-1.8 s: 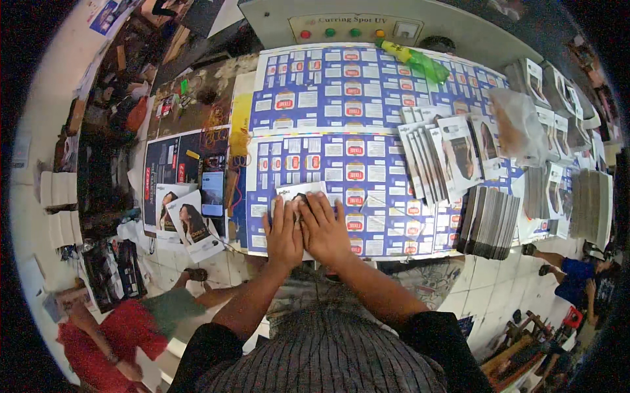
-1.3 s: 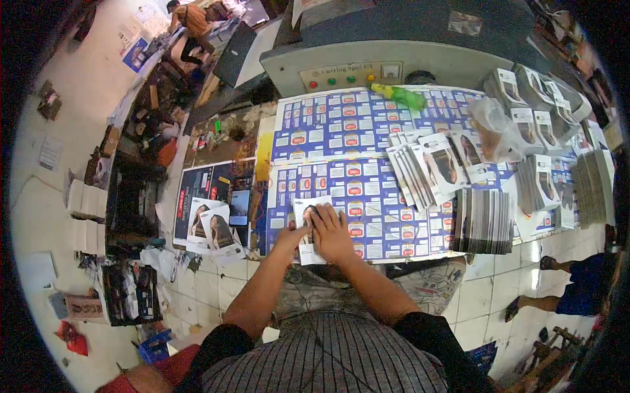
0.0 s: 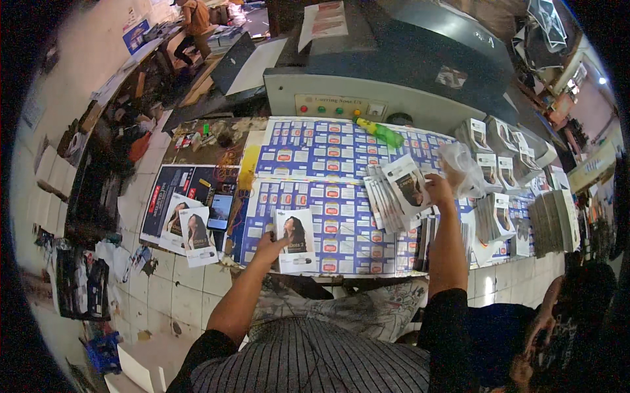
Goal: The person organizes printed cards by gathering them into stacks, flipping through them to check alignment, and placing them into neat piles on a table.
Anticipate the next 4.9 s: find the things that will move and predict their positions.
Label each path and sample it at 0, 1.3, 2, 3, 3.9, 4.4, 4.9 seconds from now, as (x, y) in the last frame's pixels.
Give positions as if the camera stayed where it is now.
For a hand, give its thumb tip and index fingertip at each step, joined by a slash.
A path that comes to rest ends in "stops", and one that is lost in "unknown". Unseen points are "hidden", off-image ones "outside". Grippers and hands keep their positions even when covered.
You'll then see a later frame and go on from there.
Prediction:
main stack of printed cards: (294, 240) (298, 245) (306, 222) (291, 251) (289, 249) (290, 244) (293, 242)
small bundle of printed cards: (408, 185) (300, 238) hidden hidden hidden hidden hidden
left hand: (290, 236)/(282, 231) (291, 234)/(283, 220) (302, 243)/(283, 212) (294, 225)/(277, 206) (280, 239)/(260, 227) (287, 246)/(281, 242) (290, 246)/(281, 239)
right hand: (423, 182)/(422, 173) (305, 232)/(314, 213) (312, 241)/(320, 212) (288, 240)/(293, 221) (288, 235)/(292, 219) (291, 229)/(295, 213) (369, 203)/(387, 181)

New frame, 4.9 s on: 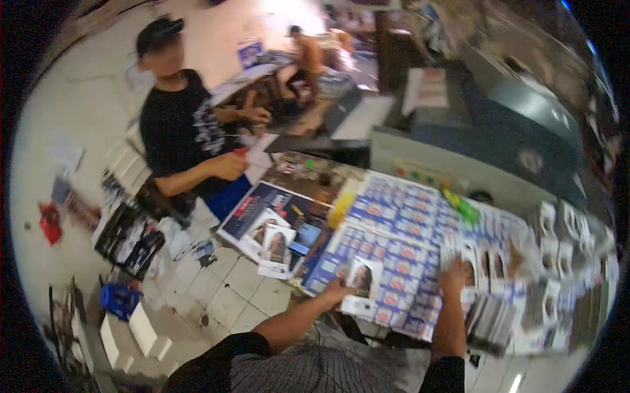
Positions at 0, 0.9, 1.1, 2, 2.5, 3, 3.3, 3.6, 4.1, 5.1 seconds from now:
main stack of printed cards: (361, 286) (378, 287) (361, 283) (356, 283) (364, 287) (359, 291) (360, 297) (361, 293) (357, 291) (378, 270)
fanned bunch of printed cards: (457, 264) (478, 267) (459, 256) (457, 263) (454, 257) (377, 269) (371, 274) (376, 274) (371, 279) hidden
left hand: (357, 289)/(351, 280) (373, 289)/(367, 281) (357, 287)/(356, 282) (350, 286)/(346, 278) (360, 290)/(350, 283) (352, 278)/(353, 276) (362, 284)/(357, 279) (359, 280)/(357, 268) (359, 280)/(358, 269) (365, 292)/(366, 248)
right hand: (440, 270)/(461, 252) (462, 265)/(472, 255) (446, 265)/(453, 254) (442, 266)/(449, 257) (447, 263)/(452, 250) (354, 278)/(367, 271) (363, 275)/(373, 261) (377, 275)/(393, 267) (588, 296)/(597, 298) (376, 289)/(396, 261)

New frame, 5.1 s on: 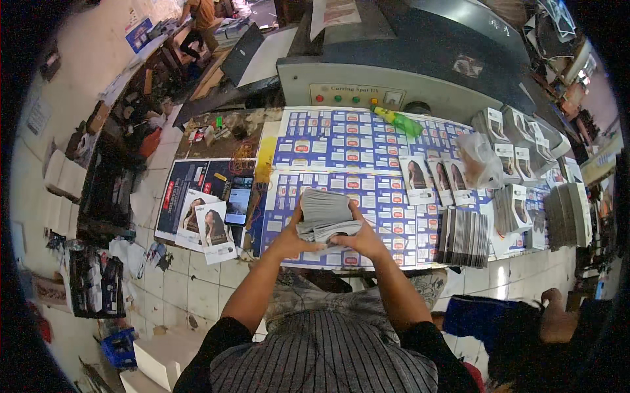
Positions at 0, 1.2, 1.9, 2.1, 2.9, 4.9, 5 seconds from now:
main stack of printed cards: (327, 216) (328, 216) (326, 217) (327, 224) (320, 237) (324, 243) (323, 245)
left hand: (322, 244)/(305, 195) (332, 245)/(311, 203) (328, 245)/(304, 207) (327, 251)/(307, 212) (316, 232)/(309, 226) (319, 243)/(314, 235) (319, 242)/(315, 235)
right hand: (332, 238)/(344, 200) (330, 263)/(321, 215) (328, 243)/(340, 212) (329, 246)/(340, 215) (321, 223)/(322, 208) (315, 206)/(324, 187) (316, 206)/(325, 187)

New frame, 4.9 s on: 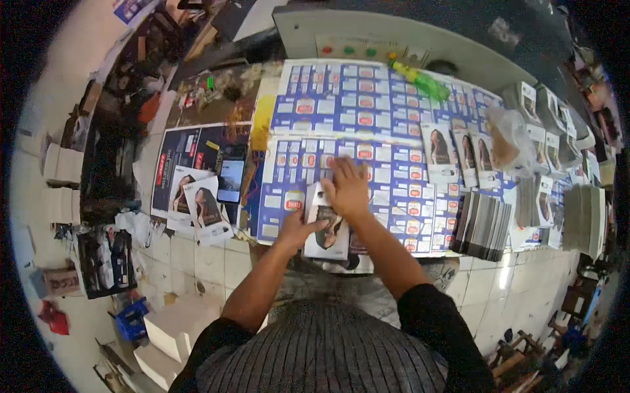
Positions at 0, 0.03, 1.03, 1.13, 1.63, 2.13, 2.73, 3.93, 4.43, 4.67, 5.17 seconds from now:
main stack of printed cards: (328, 222) (327, 224) (337, 209) (343, 202) (330, 203) (328, 202) (311, 270) (300, 292) (346, 287) (344, 267) (362, 211)
left hand: (323, 222)/(318, 211) (323, 221)/(318, 211) (328, 225)/(317, 200) (329, 223)/(315, 192) (329, 225)/(329, 205) (316, 212)/(323, 199) (319, 242)/(345, 211) (328, 257)/(351, 223) (331, 288)/(318, 248) (320, 270)/(312, 238) (346, 236)/(338, 196)
right hand: (317, 181)/(328, 159) (319, 181)/(329, 159) (333, 224)/(342, 194) (331, 222)/(342, 187) (330, 233)/(356, 183) (336, 220)/(356, 213) (318, 317)/(337, 215) (330, 349)/(341, 243) (375, 339)/(367, 231) (349, 293)/(356, 229) (372, 248)/(383, 218)

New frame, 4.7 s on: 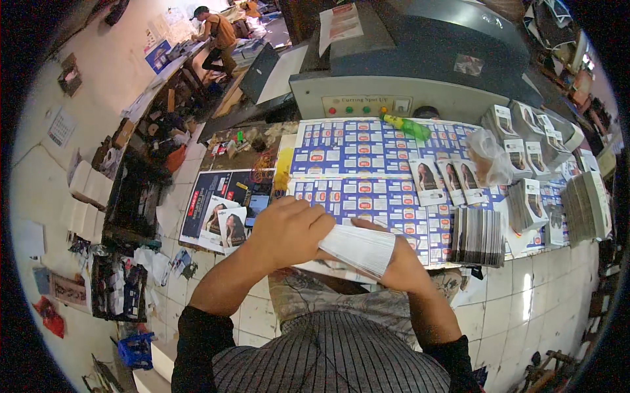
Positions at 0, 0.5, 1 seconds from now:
main stack of printed cards: (346, 248) (361, 211) (371, 221)
left hand: (329, 250)/(322, 221) (347, 223)/(342, 200) (363, 229)/(355, 215)
right hand: (352, 272)/(355, 220) (371, 243)/(380, 222) (391, 248)/(416, 211)

